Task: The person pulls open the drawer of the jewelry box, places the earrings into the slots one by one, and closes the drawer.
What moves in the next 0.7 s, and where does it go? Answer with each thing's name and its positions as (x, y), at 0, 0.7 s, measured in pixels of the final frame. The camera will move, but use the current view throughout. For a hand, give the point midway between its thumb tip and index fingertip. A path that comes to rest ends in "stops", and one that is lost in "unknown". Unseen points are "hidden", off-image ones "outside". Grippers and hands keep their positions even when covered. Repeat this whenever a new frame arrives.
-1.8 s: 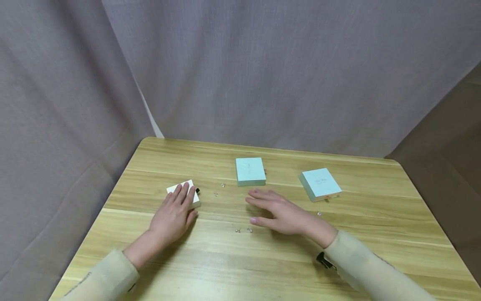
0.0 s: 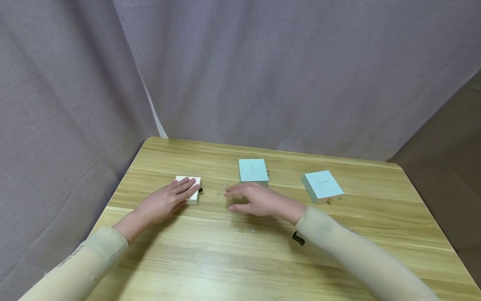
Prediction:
right hand: (236, 201) (220, 192)

